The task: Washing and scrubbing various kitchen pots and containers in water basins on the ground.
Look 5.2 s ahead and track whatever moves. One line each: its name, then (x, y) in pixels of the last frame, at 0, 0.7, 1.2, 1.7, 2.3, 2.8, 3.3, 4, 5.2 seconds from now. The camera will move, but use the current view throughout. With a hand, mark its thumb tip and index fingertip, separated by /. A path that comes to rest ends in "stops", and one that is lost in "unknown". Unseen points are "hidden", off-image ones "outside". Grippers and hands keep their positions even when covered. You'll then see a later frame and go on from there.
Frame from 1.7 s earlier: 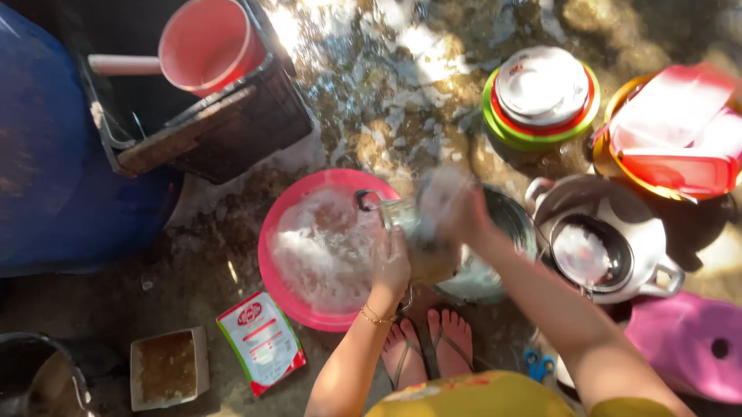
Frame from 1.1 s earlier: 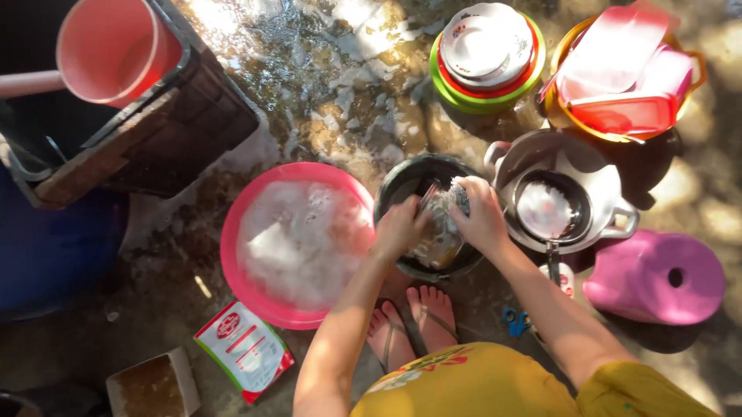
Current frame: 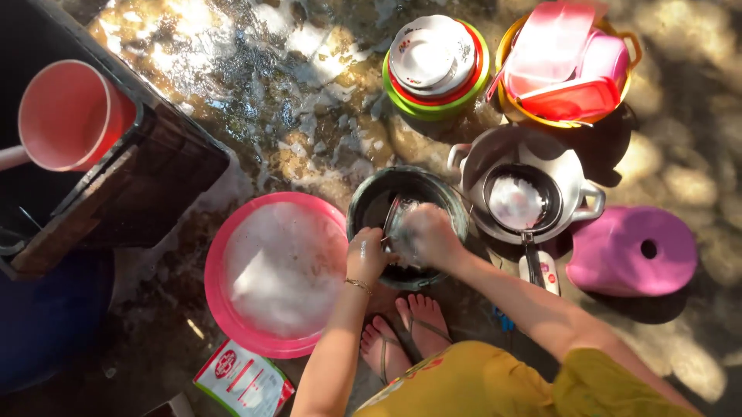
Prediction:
small steel pot with black handles: (408, 232) (408, 235) (410, 238) (407, 235) (414, 235) (416, 239) (412, 249) (411, 245) (410, 237)
steel wool scrubber: (406, 229) (417, 222) (424, 227) (414, 219) (389, 242) (390, 241) (394, 223) (396, 218) (425, 224)
right hand: (413, 242)/(406, 231) (422, 228)/(426, 218) (423, 225)/(424, 220) (421, 218)/(416, 210) (405, 235)/(396, 227) (398, 247)/(392, 224) (400, 227)/(397, 217) (401, 215)/(399, 204) (425, 232)/(419, 220)

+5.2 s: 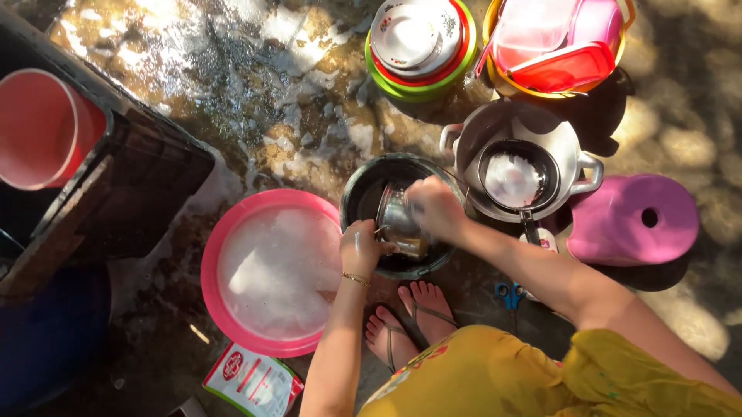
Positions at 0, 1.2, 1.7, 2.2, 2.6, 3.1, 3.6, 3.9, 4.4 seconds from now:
small steel pot with black handles: (402, 222) (401, 224) (402, 226) (401, 227) (361, 216) (356, 227) (394, 226) (396, 221) (398, 214)
steel wool scrubber: (415, 208) (413, 202) (410, 188) (431, 185) (440, 189) (452, 193) (464, 198) (395, 212) hidden
left hand: (396, 250)/(373, 238) (396, 251)/(376, 237) (395, 252)/(375, 239) (373, 245)/(372, 246) (311, 255)/(315, 250) (324, 271)/(313, 281) (406, 275)/(406, 273) (393, 270)/(382, 249) (417, 275)/(383, 256)
right hand: (416, 216)/(409, 204) (415, 205)/(410, 196) (409, 199)/(404, 195) (426, 190)/(420, 179) (422, 191)/(421, 179) (416, 239)/(404, 226) (460, 211)/(472, 168) (406, 234)/(392, 208) (405, 213)/(403, 211)

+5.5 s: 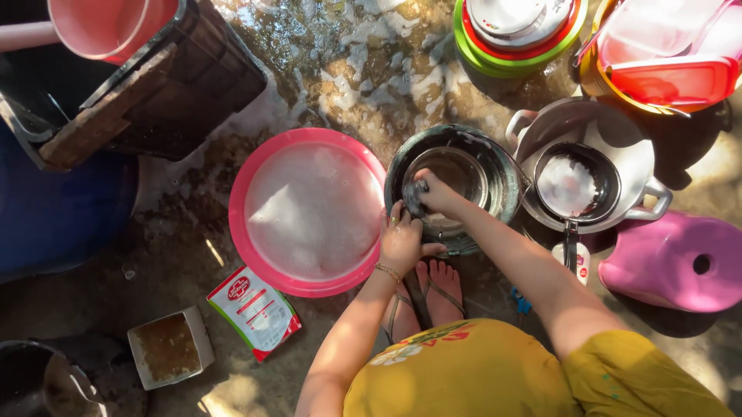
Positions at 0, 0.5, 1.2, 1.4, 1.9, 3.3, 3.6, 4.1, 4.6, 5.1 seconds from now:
small steel pot with black handles: (445, 189) (449, 192) (446, 186) (387, 190) (379, 196) (394, 199) (392, 205) (387, 207) (319, 208) (305, 211)
steel wool scrubber: (415, 195) (428, 216) (418, 216) (371, 203) hidden (377, 194) (380, 191) (368, 180) (395, 180) (421, 179)
left hand: (444, 251)/(416, 229) (438, 252)/(415, 229) (450, 256)/(409, 181) (357, 186)/(340, 169) (341, 178)/(353, 166) (343, 185)/(354, 176) (340, 190)/(352, 179) (329, 193)/(339, 184) (275, 233)/(287, 221) (334, 225)/(340, 224)
right hand: (416, 201)/(409, 190) (438, 214)/(424, 200) (421, 245)/(414, 220) (374, 259)/(359, 216) (370, 211)/(360, 193) (376, 215)/(375, 210) (361, 215)/(356, 195) (372, 181)/(365, 177) (387, 182)/(389, 163) (341, 216)/(322, 211)

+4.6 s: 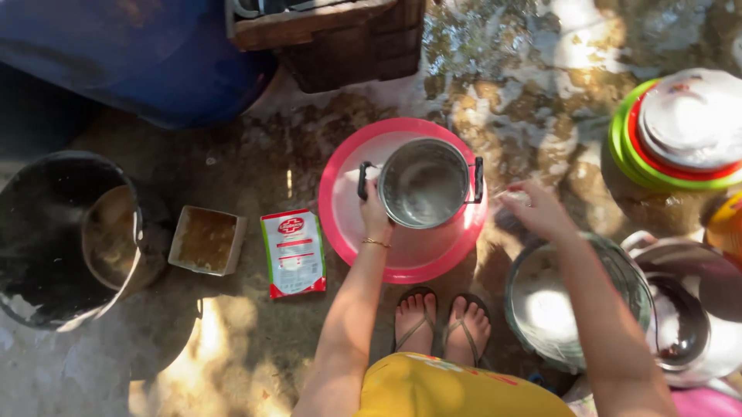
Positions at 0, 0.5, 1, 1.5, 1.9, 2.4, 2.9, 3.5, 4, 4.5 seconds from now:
small steel pot with black handles: (424, 183) (402, 176) (392, 190) (440, 197) (500, 220) outside (724, 327) (724, 327) hidden hidden
steel wool scrubber: (484, 201) (506, 215) stops
square metal tin: (206, 241) (206, 241) (206, 241) (206, 241) (206, 241) (206, 241) (206, 241) (206, 241) (206, 241) (185, 257)
left hand: (369, 178)/(384, 175) (404, 204)/(406, 206) (415, 215)/(412, 217) (391, 178)/(391, 162) (427, 200)/(427, 189) (394, 194)/(385, 188) (411, 219)/(406, 207) (422, 252)/(422, 245) (258, 253)/(254, 262) (233, 238)/(260, 242)
right hand: (503, 201)/(511, 186) (444, 202)/(433, 187) (435, 198)/(434, 196) (484, 185)/(467, 184) (536, 250)/(517, 226) (691, 332)/(683, 331) (678, 315)/(691, 313) (565, 232)/(580, 221) (446, 261)/(444, 242) (456, 274)/(445, 242)

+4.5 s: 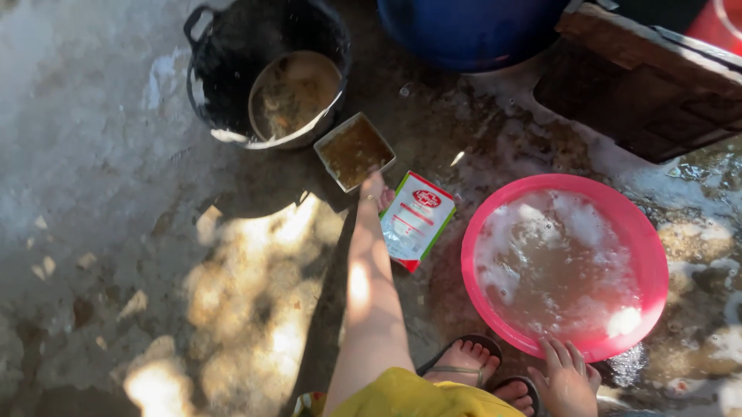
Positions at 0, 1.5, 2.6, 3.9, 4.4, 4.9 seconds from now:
square metal tin: (355, 152) (391, 209) (395, 221) (403, 228) (428, 254) (464, 278)
large black bucket: (270, 70) (373, 99) (399, 106) stops
left hand: (373, 162)/(385, 183) (383, 177)/(383, 178) (375, 218)/(353, 211) (376, 242)/(376, 235) (390, 266)/(386, 257) (424, 281)/(423, 271)
right hand: (530, 369)/(545, 336) (517, 363)/(524, 340) (518, 360)/(531, 334) (517, 358)/(530, 334) (518, 357)/(531, 333) (528, 321)/(517, 299)

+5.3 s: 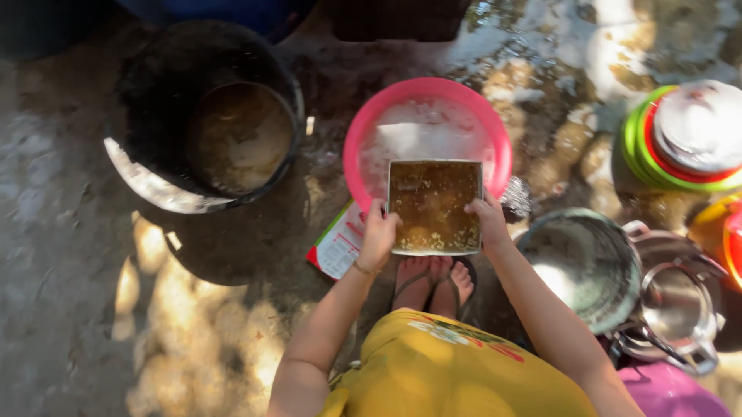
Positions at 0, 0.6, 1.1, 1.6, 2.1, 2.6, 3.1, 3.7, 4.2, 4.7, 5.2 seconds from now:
square metal tin: (435, 207) (473, 173) (474, 172) (475, 170) (468, 173) (469, 171) (457, 176) (456, 178) (449, 182) stops
left hand: (397, 221)/(394, 208) (462, 168)/(463, 157) (458, 164)/(460, 155) (466, 165)/(463, 159) (453, 195)/(452, 184) (449, 184)/(445, 187) (459, 215)/(450, 209) (461, 198)/(459, 193) (479, 179)/(480, 173) (473, 165)/(463, 153) (480, 178)/(479, 171)
right hand: (469, 207)/(463, 187) (507, 184)/(506, 171) (508, 184)/(507, 169) (511, 181)/(510, 164) (503, 184)/(501, 167) (506, 184)/(503, 161) (493, 187)/(489, 169) (492, 189)/(489, 163) (484, 190)/(484, 163) (481, 190)/(477, 167) (482, 190)/(476, 174)

